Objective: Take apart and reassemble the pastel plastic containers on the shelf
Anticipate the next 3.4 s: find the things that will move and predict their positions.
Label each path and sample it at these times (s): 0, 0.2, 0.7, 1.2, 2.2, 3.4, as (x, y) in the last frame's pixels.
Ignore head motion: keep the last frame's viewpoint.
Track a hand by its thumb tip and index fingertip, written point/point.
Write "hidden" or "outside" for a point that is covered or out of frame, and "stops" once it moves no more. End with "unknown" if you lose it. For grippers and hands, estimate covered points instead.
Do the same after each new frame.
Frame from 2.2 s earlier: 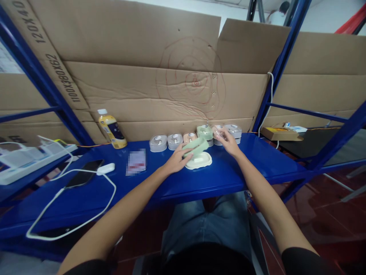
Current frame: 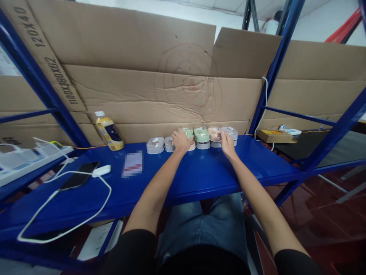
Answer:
lavender-gray plastic container: (155, 145) (155, 145) (157, 143) (167, 132) (195, 160) (197, 159)
left hand: (193, 136)/(182, 131) (189, 133)/(181, 130) (164, 149)/(154, 142) (171, 142)/(163, 128) (194, 168)/(197, 159) (198, 169)/(195, 145)
right hand: (223, 131)/(216, 132) (222, 131)/(215, 133) (220, 132)/(214, 136) (210, 140)/(210, 138) (208, 144)/(208, 139) (197, 167)/(192, 150)

